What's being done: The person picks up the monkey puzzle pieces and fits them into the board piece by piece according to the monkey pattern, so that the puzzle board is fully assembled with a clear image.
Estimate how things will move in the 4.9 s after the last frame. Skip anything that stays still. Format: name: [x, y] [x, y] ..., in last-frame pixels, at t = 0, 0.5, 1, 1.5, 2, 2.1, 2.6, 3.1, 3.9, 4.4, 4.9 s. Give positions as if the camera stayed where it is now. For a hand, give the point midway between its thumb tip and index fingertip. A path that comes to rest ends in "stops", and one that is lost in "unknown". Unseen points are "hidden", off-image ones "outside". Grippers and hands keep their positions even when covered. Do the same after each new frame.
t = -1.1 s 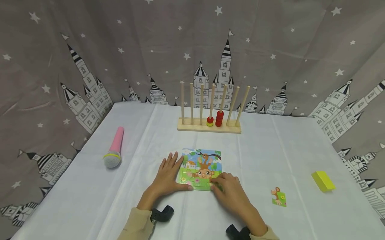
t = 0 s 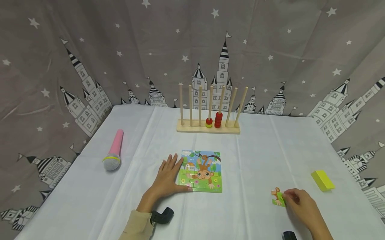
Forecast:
green puzzle piece with monkey ear and flower: [279, 197] [278, 197] [280, 196] [278, 197] [274, 197] [271, 196] [243, 192] [219, 182] [213, 180] [215, 180] hidden
right hand: [277, 193] [272, 195] [272, 196] [270, 192] [259, 192] [257, 191] [230, 190] [208, 181] [203, 178] [205, 179] unknown

